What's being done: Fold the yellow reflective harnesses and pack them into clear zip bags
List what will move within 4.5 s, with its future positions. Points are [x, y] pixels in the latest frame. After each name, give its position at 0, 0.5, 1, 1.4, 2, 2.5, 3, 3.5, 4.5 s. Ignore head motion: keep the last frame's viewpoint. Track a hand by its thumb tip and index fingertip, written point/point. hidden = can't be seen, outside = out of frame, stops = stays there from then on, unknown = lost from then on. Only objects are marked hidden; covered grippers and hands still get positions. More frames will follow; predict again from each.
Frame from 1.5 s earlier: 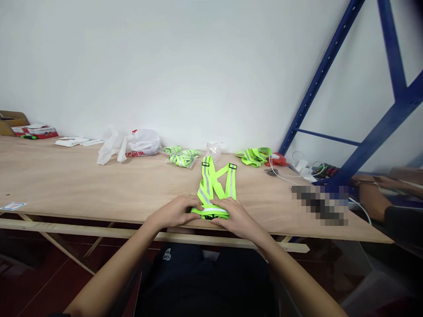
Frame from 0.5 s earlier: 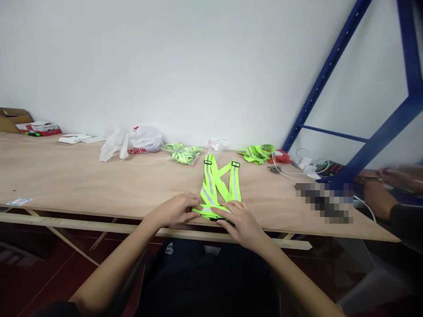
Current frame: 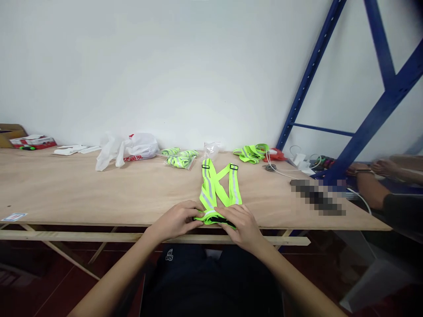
left hand: [205, 223]/[209, 221] [206, 225]/[213, 216] [207, 214]/[208, 212] [208, 216]/[208, 214] [211, 220]/[210, 217] [212, 221]/[211, 212] [210, 223]/[215, 215] [211, 215]/[209, 217] [212, 198]/[211, 192]
right hand: [222, 221]/[214, 210] [221, 215]/[216, 205] [222, 217]/[216, 206] [219, 220]/[212, 207] [222, 222]/[227, 200] [225, 223]/[225, 203] [225, 229]/[221, 203] [230, 215]/[225, 209] [227, 204]/[223, 195]

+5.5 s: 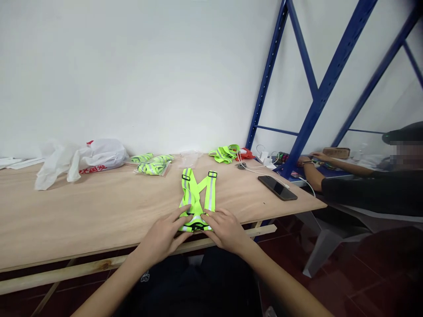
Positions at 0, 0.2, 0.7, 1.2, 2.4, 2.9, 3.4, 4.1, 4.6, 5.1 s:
yellow reflective harness: [198, 203] [198, 198] [196, 195] [196, 195] [196, 204] [195, 204] [195, 200] [195, 204] [193, 212] [192, 212]
left hand: [189, 230]/[194, 220] [192, 217]/[195, 215] [190, 196]/[190, 199] [208, 219]/[205, 204] [192, 231]/[198, 218] [189, 227]/[194, 216] [190, 195]/[190, 200] [194, 223]/[192, 209] [187, 231]/[190, 213] [184, 230]/[189, 218]
right hand: [204, 229]/[199, 219] [203, 216]/[203, 215] [201, 197]/[200, 198] [234, 184]/[243, 177] [201, 233]/[196, 218] [206, 223]/[197, 216] [200, 196]/[200, 199] [204, 219]/[201, 203] [206, 232]/[201, 207] [194, 234]/[192, 210]

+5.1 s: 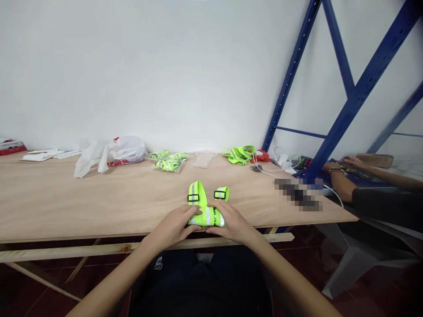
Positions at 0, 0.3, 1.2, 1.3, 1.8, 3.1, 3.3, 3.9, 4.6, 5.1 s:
yellow reflective harness: [206, 210] [206, 209] [208, 209] [209, 209] [208, 201] [204, 205] [203, 205] [219, 202] [220, 201] [224, 203]
clear zip bag: [204, 160] [204, 160] [204, 160] [204, 160] [204, 160] [204, 160] [204, 160] [204, 160] [205, 159] [227, 177]
left hand: [198, 226]/[203, 215] [201, 226]/[204, 209] [202, 227]/[204, 213] [202, 226]/[204, 213] [207, 193]/[202, 203] [198, 212]/[207, 197] [200, 211]/[207, 203] [207, 177]/[206, 170] [197, 169]/[199, 168] [207, 183]/[214, 180]
right hand: [208, 231]/[206, 208] [209, 229]/[207, 204] [213, 229]/[209, 199] [212, 228]/[208, 199] [210, 195]/[213, 201] [204, 202]/[201, 190] [200, 213]/[198, 192] [221, 206]/[220, 192] [223, 206]/[222, 192] [225, 209]/[222, 194]

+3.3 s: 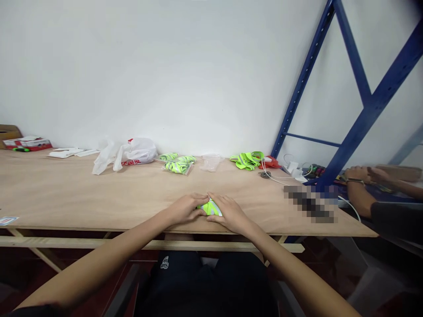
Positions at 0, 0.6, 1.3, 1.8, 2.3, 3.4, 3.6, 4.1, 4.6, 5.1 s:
yellow reflective harness: [211, 208] [227, 206] [227, 205] [231, 208] stops
clear zip bag: [211, 163] [211, 163] [214, 163] [235, 182] [235, 183] [233, 184] [234, 185] [236, 185] [223, 181] [220, 184]
left hand: [207, 213]/[214, 206] [215, 181]/[214, 174] [205, 172]/[207, 172] [214, 187]/[221, 184] [217, 189]/[225, 190] [210, 187]/[218, 187] [212, 187]/[217, 187] [218, 184]/[219, 185] [214, 183]/[219, 179] [225, 216]/[228, 202]
right hand: [207, 216]/[206, 195] [229, 210]/[227, 197] [230, 210]/[230, 196] [232, 213]/[230, 198] [233, 210]/[233, 197] [233, 209]/[232, 197] [233, 210]/[232, 198] [232, 212]/[230, 198] stops

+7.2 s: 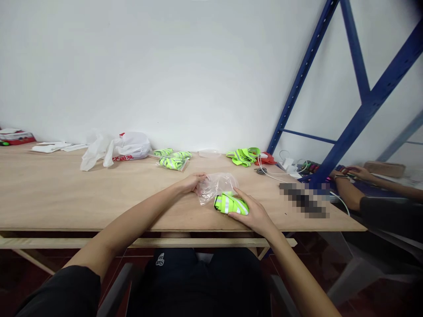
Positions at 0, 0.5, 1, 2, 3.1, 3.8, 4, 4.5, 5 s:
clear zip bag: [216, 188] [221, 184] [223, 181] [206, 177] [212, 177] [209, 195] [209, 191] [210, 196] [210, 196]
left hand: [209, 177]/[210, 181] [209, 201]/[204, 191] [208, 195]/[213, 189] [217, 189]/[219, 187] [221, 188]/[225, 165] [226, 218]/[239, 186] [230, 223]/[243, 192] [228, 219]/[234, 199] [228, 216]/[239, 200]
right hand: [230, 211]/[233, 188] [231, 208]/[235, 190] [232, 206]/[236, 190] [228, 217]/[227, 201] [226, 218]/[226, 201] [229, 211]/[231, 197] [228, 213]/[228, 199] [232, 209]/[234, 200] [234, 215]/[234, 196]

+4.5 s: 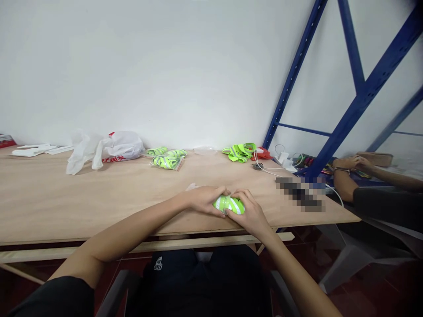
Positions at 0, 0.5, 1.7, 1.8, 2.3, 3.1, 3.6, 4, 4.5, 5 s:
yellow reflective harness: [228, 205] [229, 207] [229, 203] [227, 200] [215, 199] [205, 193] [224, 191] [222, 207] [224, 215] [225, 215]
clear zip bag: [206, 195] [207, 195] [215, 199] [214, 197] [213, 198] [211, 198] [220, 191] [220, 205] [221, 214] [222, 213]
left hand: [225, 219]/[231, 198] [225, 215]/[236, 198] [235, 212]/[237, 199] [234, 211]/[236, 197] [231, 214]/[236, 200] [231, 215]/[239, 201] [231, 194]/[236, 190] unknown
right hand: [229, 208]/[231, 199] [232, 214]/[231, 195] [232, 204]/[237, 200] [234, 204]/[235, 200] [231, 207]/[231, 211] [233, 217]/[220, 209] [236, 206]/[236, 191] [247, 190]/[240, 191] [244, 192]/[244, 200] [246, 192]/[245, 197]

